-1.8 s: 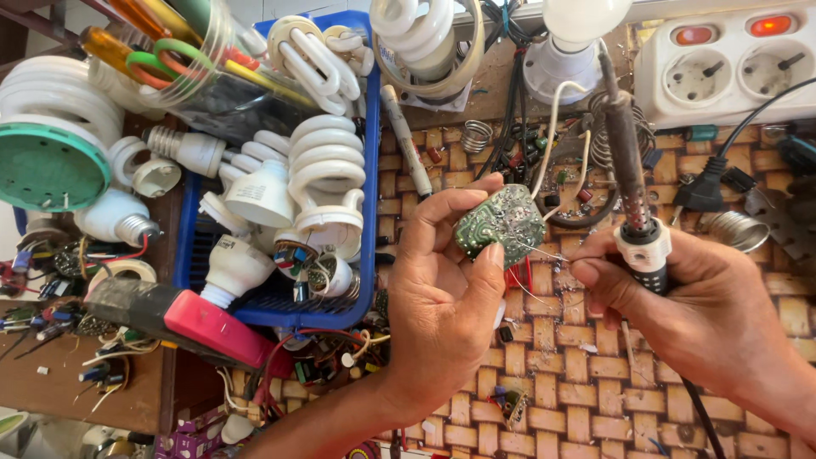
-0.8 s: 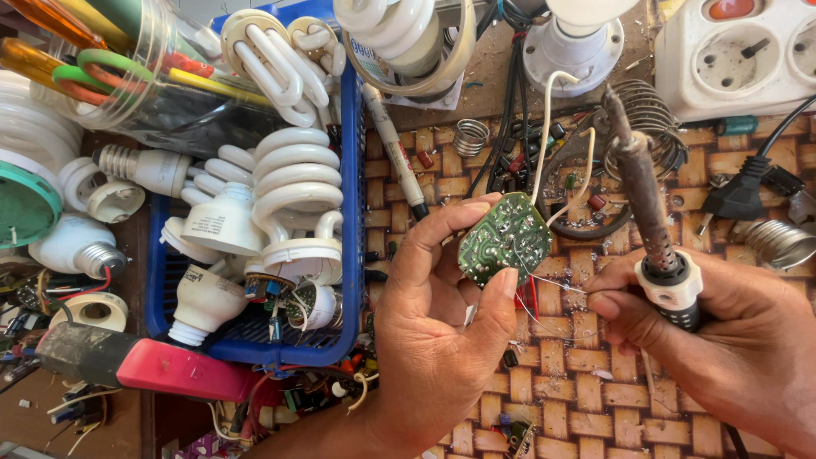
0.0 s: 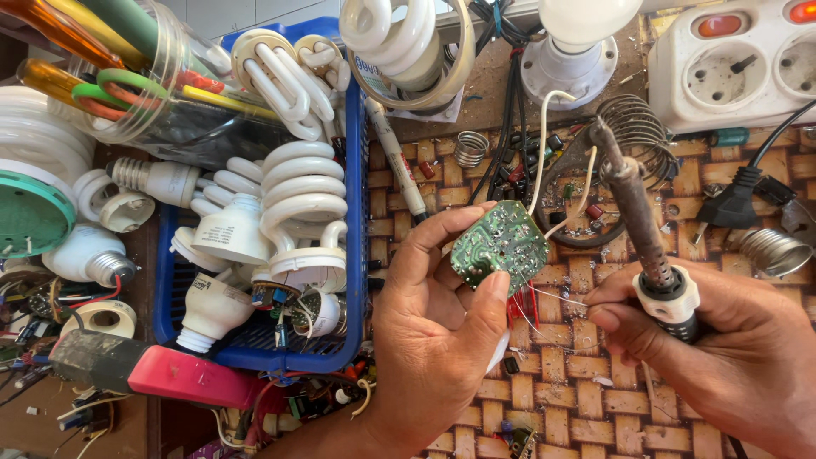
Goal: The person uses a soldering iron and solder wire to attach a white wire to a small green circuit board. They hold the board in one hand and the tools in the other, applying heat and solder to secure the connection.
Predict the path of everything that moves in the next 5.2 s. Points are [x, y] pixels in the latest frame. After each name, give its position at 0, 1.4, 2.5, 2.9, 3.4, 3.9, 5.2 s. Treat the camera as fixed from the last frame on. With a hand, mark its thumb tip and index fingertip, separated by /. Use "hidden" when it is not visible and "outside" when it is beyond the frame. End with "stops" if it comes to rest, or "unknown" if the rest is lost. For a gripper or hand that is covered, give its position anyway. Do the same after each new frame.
small green circuit board with white wires: [500, 247] [497, 244] [492, 256] [489, 257] [485, 254] [484, 239] [457, 241]
soldering iron: [654, 264] [639, 268] [627, 284] [628, 281] [636, 275] [651, 283] [663, 284]
left hand: [500, 282]/[474, 220] [509, 284]/[470, 216] [512, 286]/[460, 244] [516, 289]/[457, 235] [509, 284]/[466, 216] [496, 271]/[459, 198] [443, 237]/[460, 205]
right hand: [597, 316]/[601, 324] [589, 317]/[594, 308] [592, 333]/[584, 309] [591, 330]/[589, 309] [596, 323]/[595, 298] [604, 325]/[608, 305] [617, 323]/[617, 301]

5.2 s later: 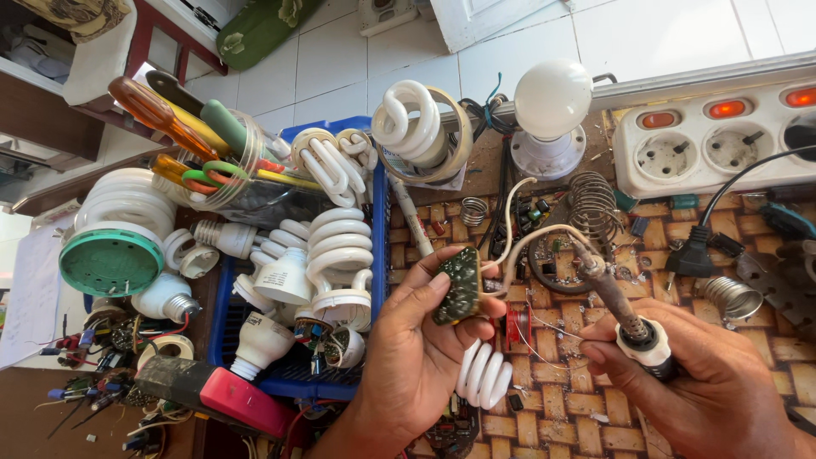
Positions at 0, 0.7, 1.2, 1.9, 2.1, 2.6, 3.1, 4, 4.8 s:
small green circuit board with white wires: [458, 286] [486, 294] [490, 299] [486, 304] [485, 300] [485, 298] [484, 297] [488, 303] [479, 303]
soldering iron: [629, 321] [620, 325] [602, 332] [599, 337] [602, 331] [604, 326] [600, 328] stops
left hand: [446, 281]/[460, 256] [496, 322]/[472, 271] [498, 325]/[478, 280] [494, 320]/[483, 277] [488, 314]/[480, 261] [487, 315]/[481, 275] [492, 317]/[482, 267] [498, 317]/[489, 267] [487, 315]/[481, 270]
right hand: [594, 355]/[593, 337] [585, 359]/[586, 339] [578, 369]/[572, 341] [570, 369]/[566, 343] [569, 361]/[572, 344] [577, 357]/[580, 341] [571, 360]/[571, 345] stops

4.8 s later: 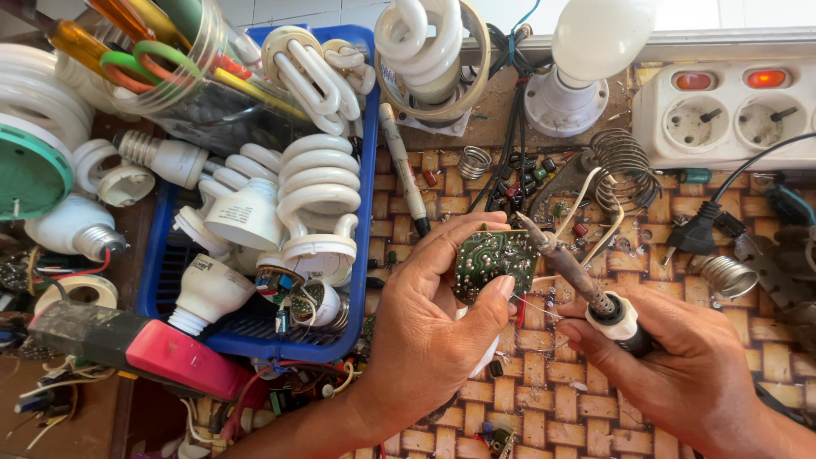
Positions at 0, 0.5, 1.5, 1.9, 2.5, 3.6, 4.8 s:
small green circuit board with white wires: [495, 265] [500, 267] [498, 266] [494, 265] [483, 261] [480, 263] [469, 255]
soldering iron: [598, 300] [612, 301] [592, 303] [592, 303] [696, 302] [657, 309] [626, 306]
left hand: [504, 279]/[500, 228] [505, 281]/[502, 229] [506, 278]/[508, 234] [499, 275]/[504, 234] [480, 269]/[484, 219] [477, 270]/[486, 226] [465, 266]/[471, 221]
right hand: [569, 332]/[568, 311] [568, 327]/[576, 311] [563, 328]/[564, 312] [570, 341]/[575, 310] [718, 337]/[714, 288] [675, 347]/[672, 297] [638, 338]/[643, 288]

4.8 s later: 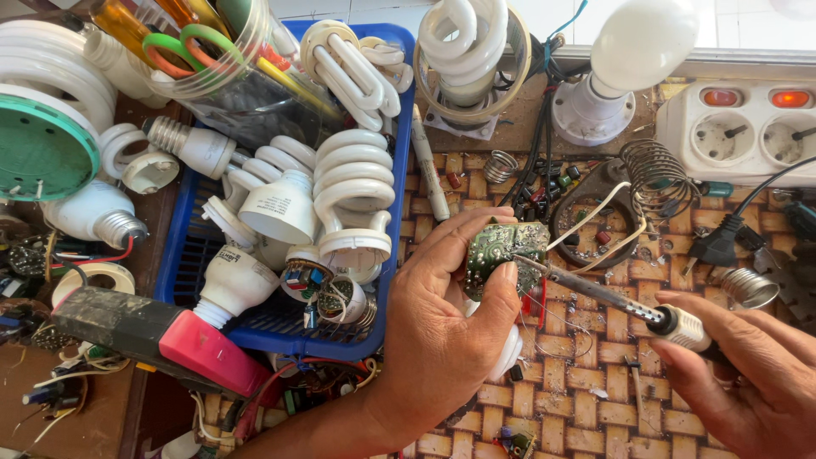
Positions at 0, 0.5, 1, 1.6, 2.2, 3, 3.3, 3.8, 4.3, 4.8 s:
small green circuit board with white wires: [507, 256] [505, 256] [505, 254] [514, 257] [525, 276] [489, 245] [479, 250] [533, 306] [512, 270] [520, 247]
soldering iron: [648, 314] [643, 316] [646, 315] [722, 294] [653, 271] [712, 219] [701, 208] outside [773, 285] [665, 290]
left hand: [504, 267]/[510, 222] [508, 268]/[515, 221] [508, 269]/[513, 220] [518, 269]/[519, 220] [532, 291]/[537, 239] [493, 259]/[481, 210] [489, 263]/[475, 221] [543, 324]/[532, 272] [523, 309]/[511, 230] [530, 290]/[504, 215]
right hand: [660, 346]/[665, 297] [652, 336]/[675, 291] [647, 337]/[677, 292] [687, 314]/[702, 270] [623, 288]/[648, 274] [644, 254]/[678, 236] [661, 238]/[677, 216] [738, 265]/[738, 249] [672, 293]/[687, 278] [700, 336]/[667, 255]

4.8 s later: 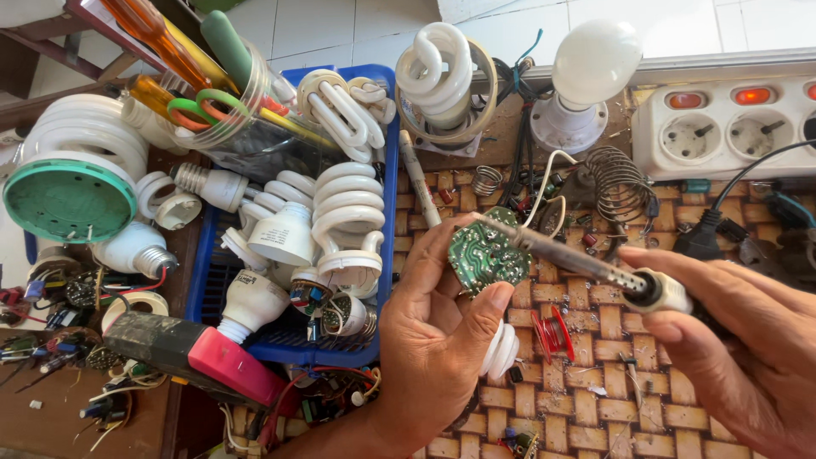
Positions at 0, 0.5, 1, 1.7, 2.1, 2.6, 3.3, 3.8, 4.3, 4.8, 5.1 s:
small green circuit board with white wires: [490, 252] [476, 243] [480, 243] [478, 242] [480, 241] [481, 240] [481, 238] [483, 239] [490, 236] stops
soldering iron: [630, 282] [642, 290] [635, 289] [631, 283] [635, 283] [631, 282] [627, 284] [630, 284] [634, 284] [635, 282] [654, 277]
left hand: [500, 290]/[476, 225] [489, 275]/[451, 204] [492, 278]/[457, 208] [489, 273]/[461, 208] [492, 274]/[460, 210] [493, 273]/[464, 210] [496, 273]/[460, 217] [486, 268]/[462, 215] [506, 282]/[462, 227] stops
right hand: [661, 322]/[631, 250] [667, 330]/[660, 268] [653, 331]/[653, 263] [643, 325]/[650, 258] [649, 326]/[660, 260] [634, 313]/[657, 262] [631, 311]/[650, 261] [635, 317]/[651, 262] [644, 319]/[656, 262] [634, 309]/[663, 263] [664, 318]/[676, 258]

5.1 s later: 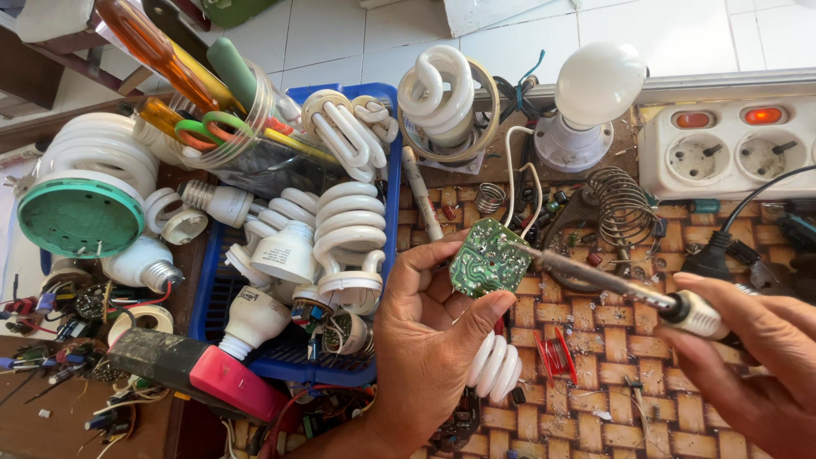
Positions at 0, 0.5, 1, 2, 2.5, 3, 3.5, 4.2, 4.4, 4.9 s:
small green circuit board with white wires: [491, 259] [489, 259] [480, 264] [476, 272] [476, 275] [479, 271] [473, 277] [466, 284] [473, 283] [476, 285]
soldering iron: [660, 301] [637, 308] [636, 314] [642, 314] [650, 314] [651, 310] [645, 316] [688, 318] [670, 319] [661, 324]
left hand: [504, 303]/[463, 252] [496, 297]/[461, 252] [480, 290]/[470, 233] [473, 295]/[469, 236] [509, 304]/[471, 238] [503, 303]/[467, 232] [485, 313]/[471, 233] [476, 318]/[458, 243] [479, 318]/[469, 238] [477, 319]/[476, 241]
right hand: [671, 343]/[683, 282] [647, 341]/[655, 289] [649, 348]/[645, 298] [656, 347]/[657, 295] [661, 345]/[671, 289] [664, 338]/[678, 289] [661, 346]/[675, 292] [705, 365]/[715, 288] [692, 367]/[691, 286] [684, 373]/[681, 289]

